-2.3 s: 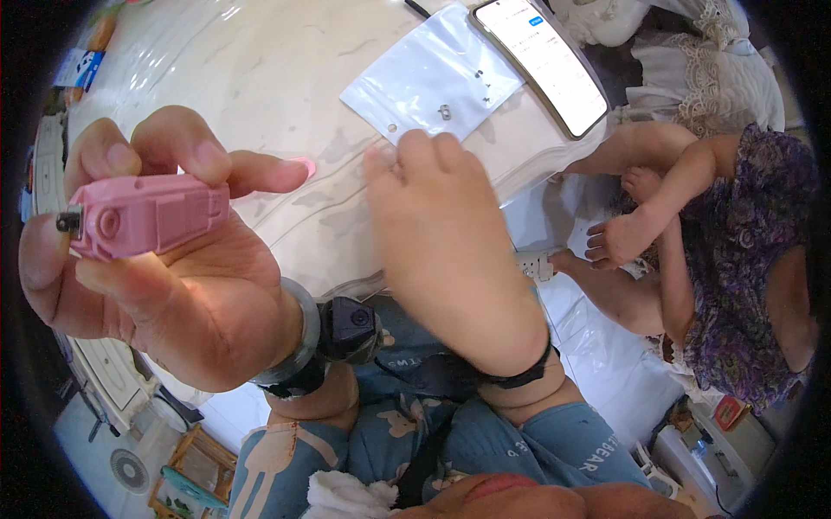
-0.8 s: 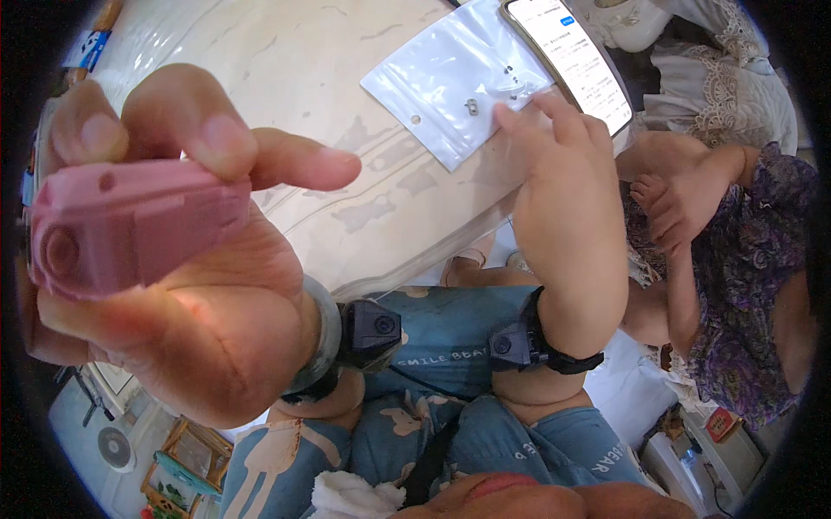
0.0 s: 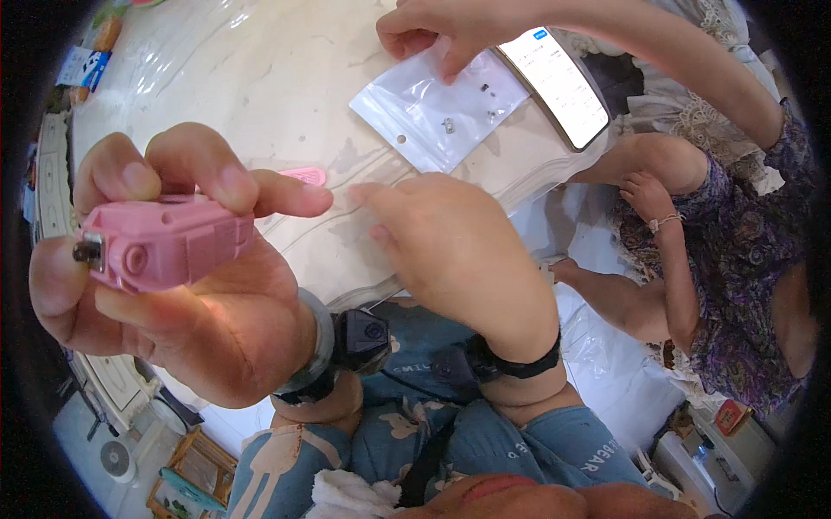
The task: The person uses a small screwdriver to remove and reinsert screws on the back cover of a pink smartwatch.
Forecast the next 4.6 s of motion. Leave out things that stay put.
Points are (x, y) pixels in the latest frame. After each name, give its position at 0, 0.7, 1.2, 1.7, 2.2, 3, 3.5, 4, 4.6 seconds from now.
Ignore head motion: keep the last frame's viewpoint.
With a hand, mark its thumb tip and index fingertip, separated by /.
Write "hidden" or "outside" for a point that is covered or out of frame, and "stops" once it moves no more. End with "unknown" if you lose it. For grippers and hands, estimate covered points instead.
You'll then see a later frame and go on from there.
pink smartwatch body: (162, 243) (147, 272) (123, 294) (79, 299) (91, 328) (164, 254) (355, 247) (422, 251) (424, 272)
left hand: (104, 323)/(55, 256) (113, 354)/(53, 279) unknown
right hand: (392, 226)/(376, 190) (373, 233)/(357, 204) (374, 201)/(366, 184) (376, 156)/(372, 106) (398, 109)/(420, 49) (426, 105)/(433, 91) (572, 214)/(603, 127) (490, 272)/(559, 307) (463, 279)/(509, 300)

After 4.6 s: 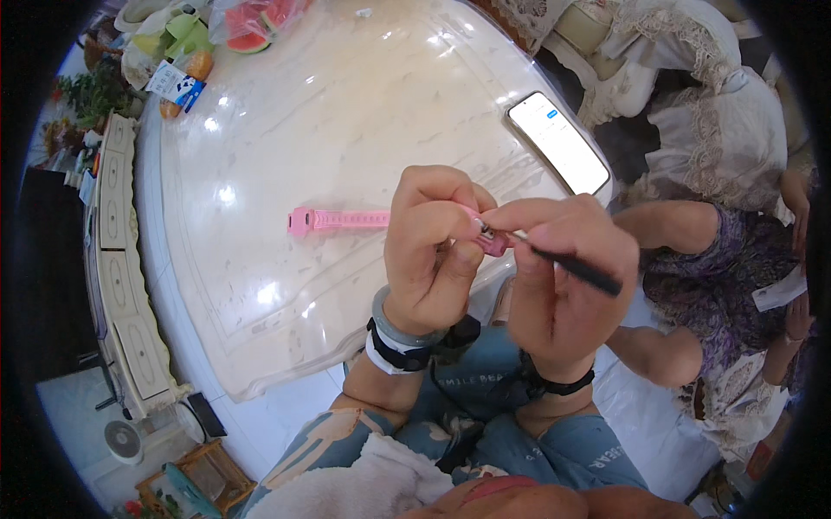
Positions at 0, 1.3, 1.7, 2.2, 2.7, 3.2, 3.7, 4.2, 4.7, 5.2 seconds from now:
pink smartwatch body: (484, 235) hidden (480, 220) (304, 211) (313, 205) (303, 205) (315, 209) (315, 210) (303, 205) (293, 212)
small black-handled screwdriver: (566, 262) (548, 254) (569, 213) (575, 191) (579, 199) (551, 185) (585, 156) (590, 156) (553, 154) (547, 155)
left hand: (478, 245)/(477, 226) (506, 234)/(506, 226) (481, 233)/(465, 211) (297, 230)/(268, 190) (306, 216)/(277, 175) (299, 216)/(273, 172) (313, 220)/(286, 177) (318, 224)/(288, 179) (306, 217)/(284, 170) (303, 223)/(289, 145)
right hand: (505, 247)/(525, 235) (516, 234)/(532, 237) (574, 230)/(555, 211) (581, 200)/(569, 183) (567, 203)/(584, 185) (552, 191)/(548, 169) (602, 160)/(586, 147) (601, 156)/(592, 143) (549, 153)/(554, 144) (544, 155)/(545, 143)

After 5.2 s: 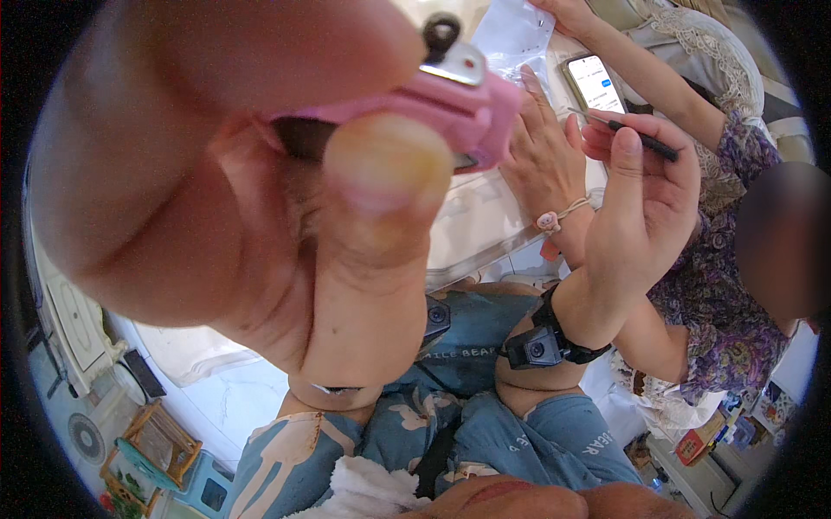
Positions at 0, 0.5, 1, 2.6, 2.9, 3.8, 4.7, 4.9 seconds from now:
pink smartwatch body: (409, 110) (469, 116) (514, 123) (499, 148) (466, 186) (505, 126) (318, 69) (321, 64)
small black-handled screwdriver: (626, 132) (624, 133) (630, 140) (613, 130) (614, 127) (615, 119) (546, 140) (548, 137)
left hand: (450, 161)/outside (433, 206)/outside (513, 215)/outside (445, 270)/outside unknown
right hand: (625, 132)/(624, 119) (616, 132)/(622, 122) (622, 137)/(630, 128) (605, 131)/(609, 125) (468, 186)/(470, 148) (620, 126)/(617, 119) (543, 144)/(552, 154) (544, 139)/(553, 149)

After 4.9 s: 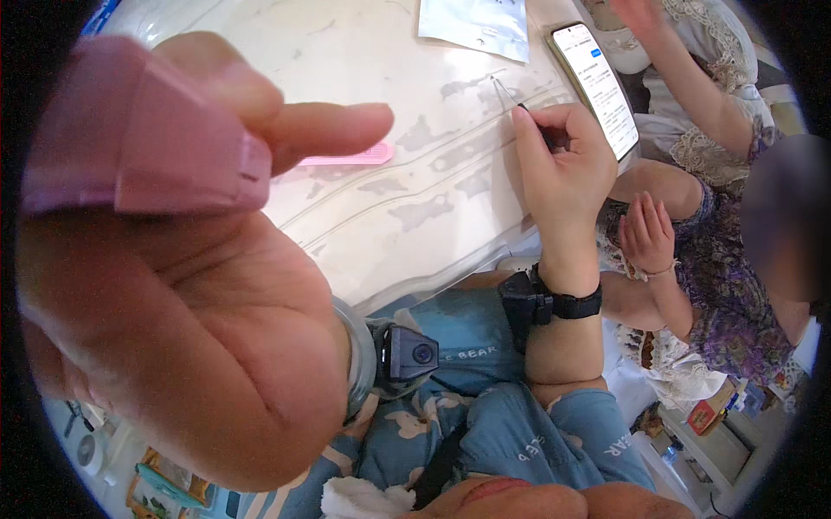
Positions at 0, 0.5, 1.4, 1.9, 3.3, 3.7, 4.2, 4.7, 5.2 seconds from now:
pink smartwatch body: (140, 130) (136, 126) (120, 130) (113, 137) (109, 147) (106, 152) (107, 143) (110, 110) (131, 111)
small black-handled screwdriver: (527, 114) (526, 112) (524, 107) (523, 106) (518, 105) (517, 104) (517, 100) (530, 68) (500, 51)

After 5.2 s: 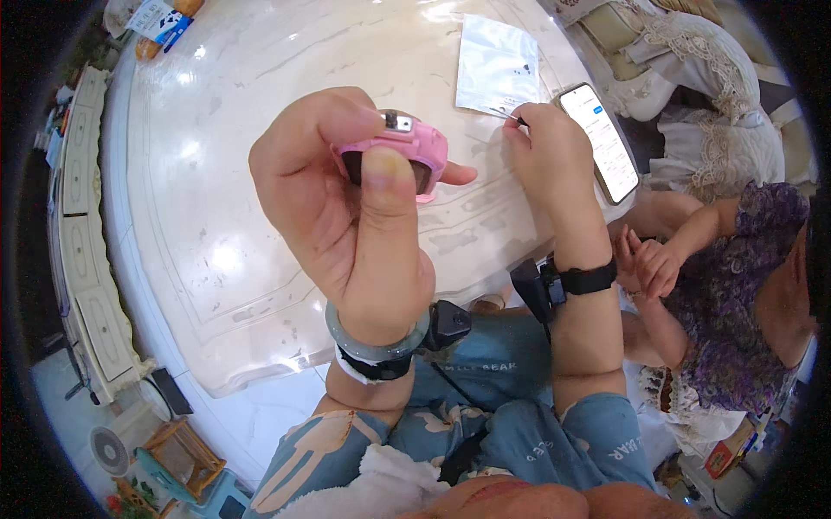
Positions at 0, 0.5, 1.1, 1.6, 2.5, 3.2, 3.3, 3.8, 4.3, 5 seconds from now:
pink smartwatch body: (392, 153) (405, 155) (517, 197) (485, 177) (493, 179) (520, 200) (524, 208) (545, 228) (552, 239) (552, 236)
small black-handled screwdriver: (521, 121) (522, 129) (617, 209) (624, 218) hidden (639, 203) (652, 215) (649, 238) (643, 242) (651, 247)
left hand: (377, 158)/(344, 96) (395, 155)/(365, 96) (513, 204)/(506, 185) (529, 211)/(539, 201) (494, 175)/(496, 149) (527, 209)/(512, 179) (532, 217)/(521, 189) (541, 230)/(552, 209) (544, 238)/(561, 226) (537, 231)/(561, 219)
right hand: (516, 130)/(517, 126) (515, 134)/(515, 124) (546, 198)/(557, 182) (547, 202)/(556, 195) (546, 206)/(533, 155) (646, 227)/(646, 201) (660, 231)/(655, 202) (686, 261)/(661, 213) (661, 248)/(656, 230) (698, 249)/(659, 246)

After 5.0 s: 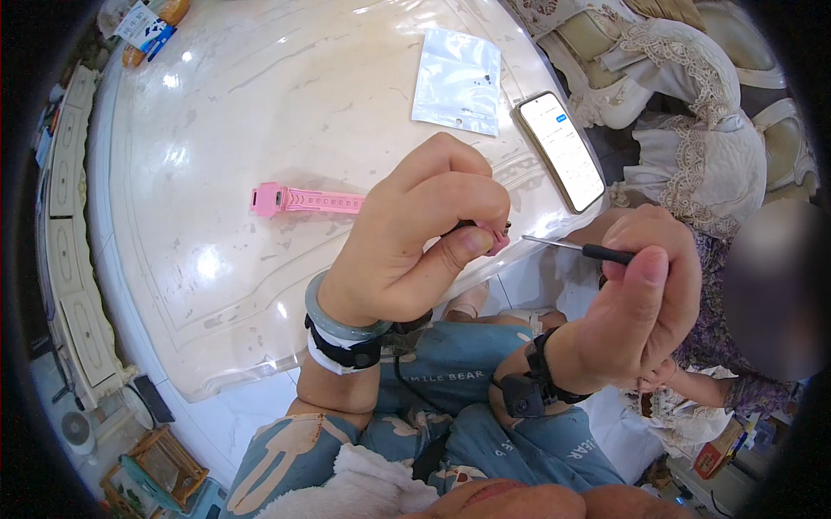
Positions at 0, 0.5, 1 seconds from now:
small black-handled screwdriver: (595, 250) (581, 243) (570, 244)
left hand: (480, 237)/(500, 225) (495, 244)/(497, 228) (488, 244)/(498, 233)
right hand: (645, 251)/(607, 249) (639, 242)/(608, 244) (609, 245)/(597, 258)

